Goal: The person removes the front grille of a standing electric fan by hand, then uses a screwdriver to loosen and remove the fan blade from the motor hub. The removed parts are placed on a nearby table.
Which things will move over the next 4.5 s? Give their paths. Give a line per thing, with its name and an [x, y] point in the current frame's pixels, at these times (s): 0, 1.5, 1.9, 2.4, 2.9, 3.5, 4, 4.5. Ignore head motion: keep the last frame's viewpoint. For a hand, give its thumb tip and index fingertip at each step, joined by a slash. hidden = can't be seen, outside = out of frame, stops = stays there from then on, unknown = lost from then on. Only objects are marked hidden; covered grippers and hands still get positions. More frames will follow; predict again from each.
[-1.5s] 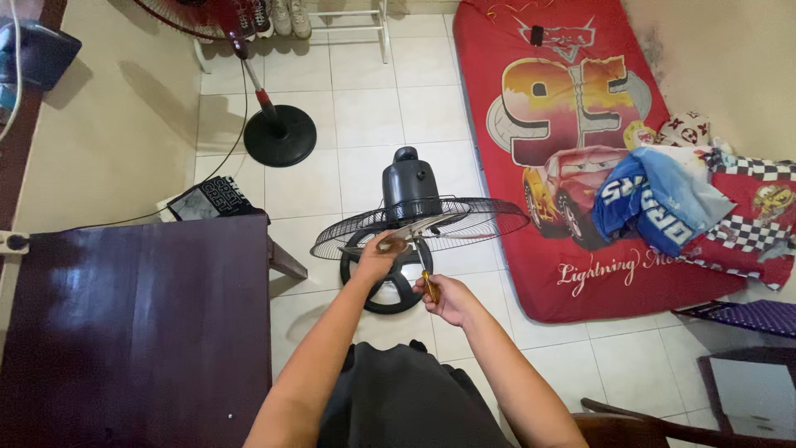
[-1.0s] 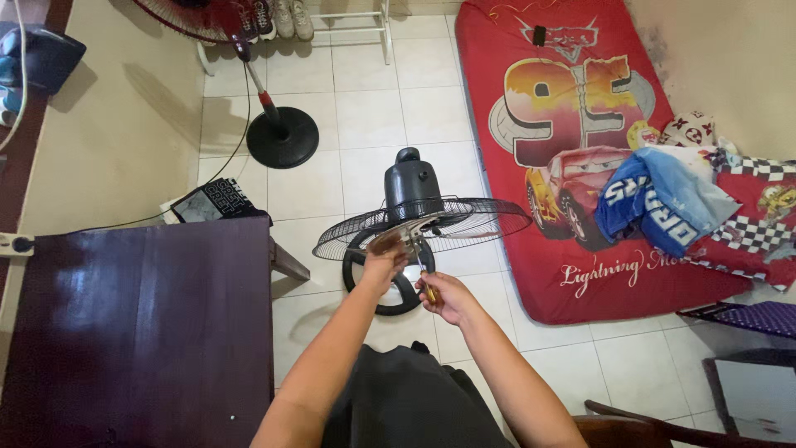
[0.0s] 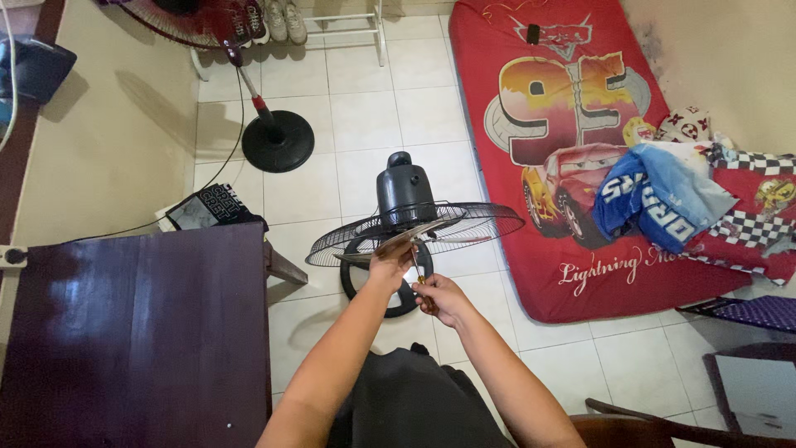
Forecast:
yellow-handled screwdriver: [424, 292] [330, 353] [265, 445] outside [215, 434] [220, 421] [214, 425] [233, 392]
small silver screw: hidden [329, 352] [275, 429] outside hidden hidden [227, 425] [227, 425]
left hand: [409, 245]/[404, 240] [329, 358]/[307, 339] [275, 430]/[256, 416] outside outside outside/[223, 447] outside outside
right hand: [414, 286]/[426, 288] [327, 362]/[323, 356] outside/[261, 447] outside [220, 442]/[215, 437] [226, 425]/[224, 420] [222, 430]/[221, 424] [234, 403]/[238, 397]

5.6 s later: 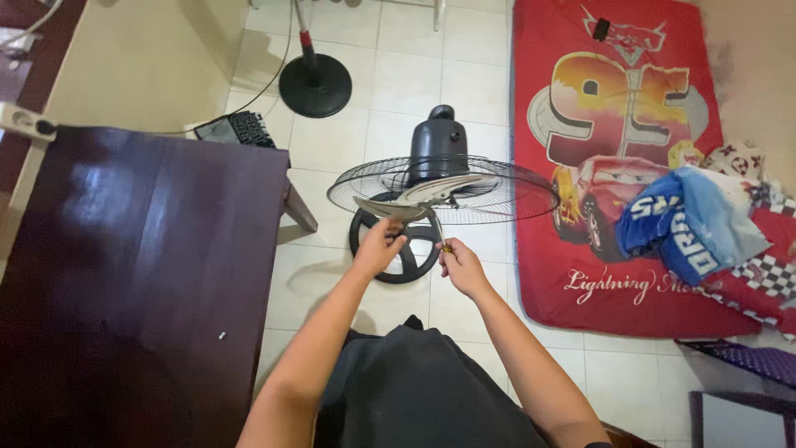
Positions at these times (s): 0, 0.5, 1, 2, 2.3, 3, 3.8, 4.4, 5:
yellow-handled screwdriver: [445, 245] [442, 235] [450, 225] [452, 222] [452, 222] [452, 232] [448, 219] [450, 219] [448, 241]
crescent metal fan blade: [388, 209] [371, 191] [371, 191] [371, 191] [371, 191] [371, 191] hidden hidden hidden
left hand: [405, 238]/[399, 218] [419, 215]/[422, 192] [423, 201]/[431, 191] [424, 200]/[430, 191] [425, 200]/[429, 191] [419, 200]/[420, 199] stops
right hand: [444, 253]/[437, 249] [437, 242]/[442, 234] [445, 230]/[447, 225] [449, 224]/[453, 221] [452, 222]/[454, 221] [459, 226]/[445, 231] [450, 215]/[446, 230] [454, 218]/[449, 236] [448, 226]/[438, 232]

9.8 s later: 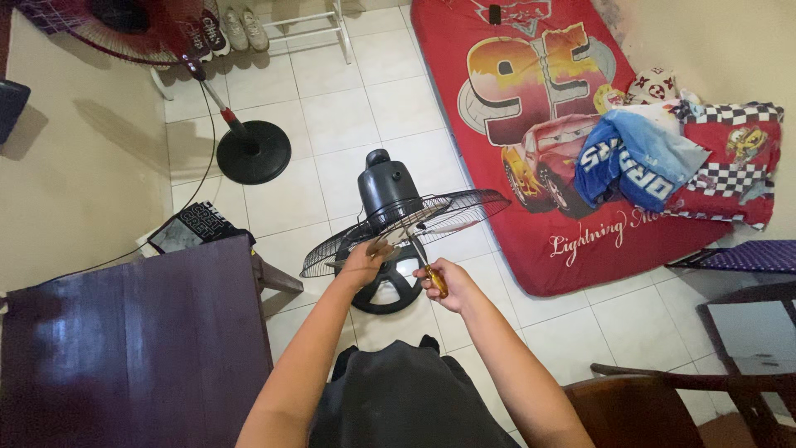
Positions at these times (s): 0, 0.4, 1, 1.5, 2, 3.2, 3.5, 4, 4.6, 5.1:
yellow-handled screwdriver: [433, 276] [434, 280] [430, 271] [425, 284] [421, 271] [440, 317] hidden hidden hidden hidden
crescent metal fan blade: [410, 220] [408, 221] [408, 220] [405, 225] [392, 239] [416, 282] [370, 263] [322, 310] [222, 432] outside
small silver screw: hidden hidden hidden hidden hidden hidden [400, 273] [361, 313] [263, 420] outside
left hand: [383, 254]/[386, 246] [380, 255]/[385, 246] [385, 253]/[385, 247] [382, 252]/[384, 245] [387, 255]/[390, 245] [395, 296]/[401, 272] [386, 298]/[388, 289] [356, 333]/[358, 321] [266, 442]/[268, 426] outside
right hand: [430, 264]/[419, 272] [429, 268]/[423, 270] [433, 261]/[423, 269] [417, 270]/[414, 275] [415, 267]/[414, 263] [414, 283]/[412, 273] [400, 280]/[405, 276] [365, 320]/[366, 311] [267, 429]/[261, 422] outside

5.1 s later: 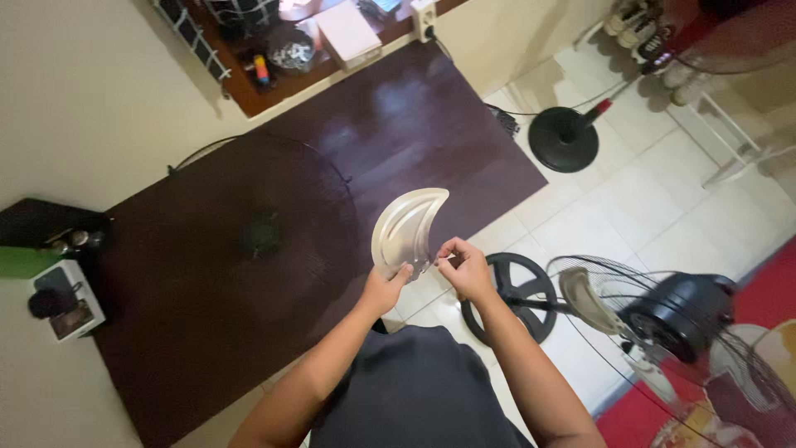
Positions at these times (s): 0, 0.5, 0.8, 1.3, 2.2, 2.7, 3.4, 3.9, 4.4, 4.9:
yellow-handled screwdriver: hidden hidden hidden hidden [446, 237] [443, 217] hidden hidden [434, 227] hidden
crescent metal fan blade: [405, 230] [375, 225] [377, 228] [374, 230] [403, 194] [408, 184] [405, 185] [398, 178] stops
small silver screw: [437, 260] [408, 244] [410, 242] [404, 238] [403, 232] stops
left hand: [409, 266]/[410, 264] [374, 252]/[372, 252] [379, 254]/[377, 255] [375, 252]/[373, 252] [394, 209]/[381, 199] [399, 199]/[381, 185] [401, 197]/[378, 190] [403, 196]/[376, 181] [422, 228]/[417, 223] [477, 276]/[477, 276]
right hand: [441, 260]/[443, 257] [406, 242]/[409, 237] [410, 242]/[410, 236] [404, 238]/[404, 233] [415, 203]/[418, 205] [422, 187]/[425, 186] [418, 184]/[423, 180] [422, 180]/[426, 178] [434, 185]/[430, 196] [484, 249]/[478, 243]

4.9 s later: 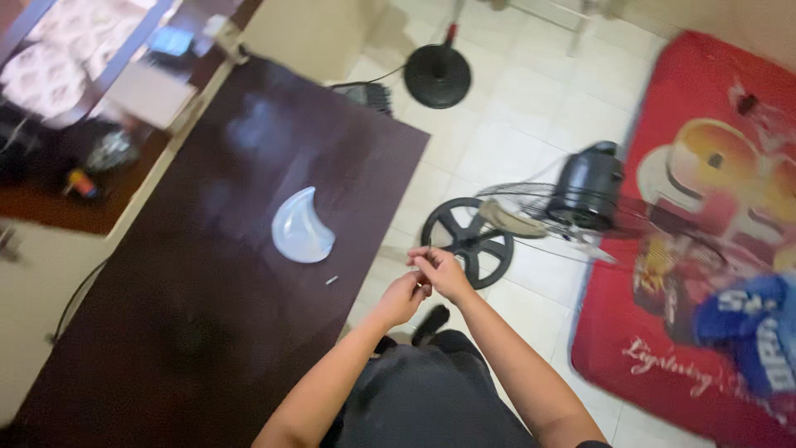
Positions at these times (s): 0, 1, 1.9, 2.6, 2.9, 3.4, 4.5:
yellow-handled screwdriver: hidden hidden [613, 249] [584, 253] [586, 255] [584, 251] [574, 246]
crescent metal fan blade: [511, 220] [511, 220] [549, 217] [559, 213] [559, 215] [559, 214] [567, 211]
left hand: [426, 289]/[427, 287] [531, 265]/[534, 268] [538, 228]/[540, 216] [546, 223]/[549, 224] [544, 224]/[551, 223] [541, 224]/[548, 219] [553, 221]/[548, 219]
right hand: [418, 259]/[411, 255] [599, 242]/[600, 229] [607, 251]/[611, 249] [579, 260]/[583, 247] [578, 256]/[582, 241] [579, 255]/[581, 241] [574, 247]/[568, 264]

